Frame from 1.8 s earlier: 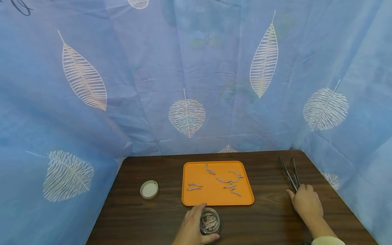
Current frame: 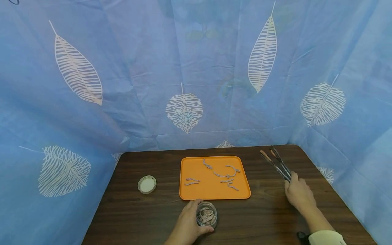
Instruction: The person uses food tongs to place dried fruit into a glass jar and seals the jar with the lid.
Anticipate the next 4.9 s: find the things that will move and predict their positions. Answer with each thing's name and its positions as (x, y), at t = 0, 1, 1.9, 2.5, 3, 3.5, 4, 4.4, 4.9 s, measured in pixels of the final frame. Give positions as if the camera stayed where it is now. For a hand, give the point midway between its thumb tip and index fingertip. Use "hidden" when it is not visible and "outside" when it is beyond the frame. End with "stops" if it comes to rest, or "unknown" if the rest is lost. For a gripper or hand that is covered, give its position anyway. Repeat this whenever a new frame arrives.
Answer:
metal food tongs: (279, 167) (255, 176) (252, 177) (254, 175) (251, 179) (249, 183) (243, 191) (238, 197) (236, 208)
dried fruit strip: (232, 167) (232, 167) (232, 167) (234, 164) (231, 168) (227, 171) (220, 181) (214, 188) (211, 203)
right hand: (295, 177) (272, 185) (269, 186) (271, 186) (269, 190) (267, 195) (264, 202) (262, 208) (260, 218)

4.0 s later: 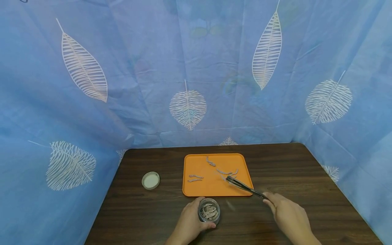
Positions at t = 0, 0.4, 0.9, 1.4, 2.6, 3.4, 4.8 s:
metal food tongs: (246, 188) (241, 194) (239, 205) (239, 211) (235, 200) (244, 189) (253, 190)
dried fruit strip: (223, 178) (217, 184) (214, 199) (212, 206) hidden hidden hidden
right hand: (267, 199) (265, 205) (263, 215) (263, 220) (254, 210) (263, 200) (271, 200)

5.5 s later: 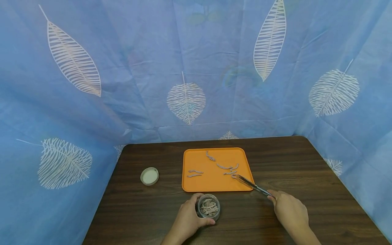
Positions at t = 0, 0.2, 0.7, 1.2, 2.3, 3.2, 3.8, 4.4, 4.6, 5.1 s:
metal food tongs: (254, 186) (254, 186) (250, 187) (243, 188) (232, 204) (234, 202) (238, 187) (239, 180) stops
dried fruit strip: (235, 178) (235, 177) (230, 177) (223, 180) (209, 200) hidden hidden hidden hidden hidden
right hand: (273, 196) (272, 197) (270, 197) (265, 199) (254, 211) (253, 209) (258, 194) (256, 186) stops

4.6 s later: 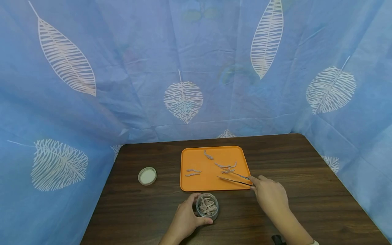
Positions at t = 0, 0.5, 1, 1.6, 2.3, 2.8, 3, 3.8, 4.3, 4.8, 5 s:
metal food tongs: (238, 179) (236, 177) (236, 177) (234, 175) (231, 177) (223, 183) (221, 187) (218, 199) (221, 202) (228, 196) (229, 194)
dried fruit strip: (228, 171) (228, 171) (225, 171) (222, 167) (218, 168) (209, 176) (206, 180) (204, 192) (205, 199) hidden hidden
right hand: (254, 185) (252, 184) (252, 185) (250, 185) (248, 187) (243, 194) (241, 197) (239, 208) (242, 210) (246, 205) (247, 203)

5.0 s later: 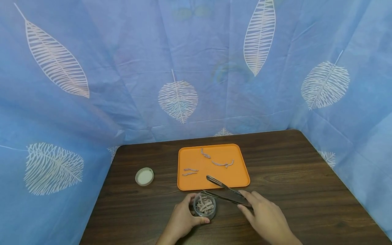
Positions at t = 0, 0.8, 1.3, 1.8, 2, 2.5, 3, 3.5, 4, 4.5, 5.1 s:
metal food tongs: (226, 193) (234, 181) (238, 176) (240, 175) (240, 174) (241, 173) (235, 176) (226, 187) (228, 200) (227, 211) (226, 210)
dried fruit strip: (230, 164) (230, 164) (230, 164) (231, 163) (230, 161) (226, 159) (218, 161) (208, 173) (208, 186) (204, 195) (204, 199)
right hand: (243, 201) (251, 192) (254, 187) (255, 186) (256, 186) (257, 185) (252, 188) (245, 199) (247, 213) (247, 224) (246, 222)

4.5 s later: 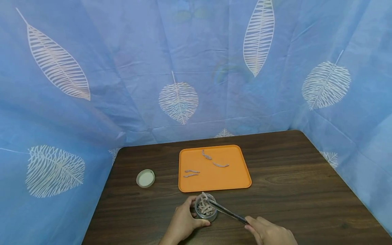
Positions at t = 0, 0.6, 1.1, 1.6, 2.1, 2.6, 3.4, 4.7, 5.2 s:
metal food tongs: (228, 212) (227, 211) (233, 197) (236, 185) (238, 177) (240, 171) (238, 172) (237, 175) (232, 182)
dried fruit strip: (220, 166) (220, 166) (220, 166) (220, 166) (220, 166) (220, 166) (220, 166) (217, 165) (211, 174)
right hand: (249, 225) (247, 224) (251, 207) (253, 193) (255, 185) (255, 180) (254, 180) (254, 185) (252, 193)

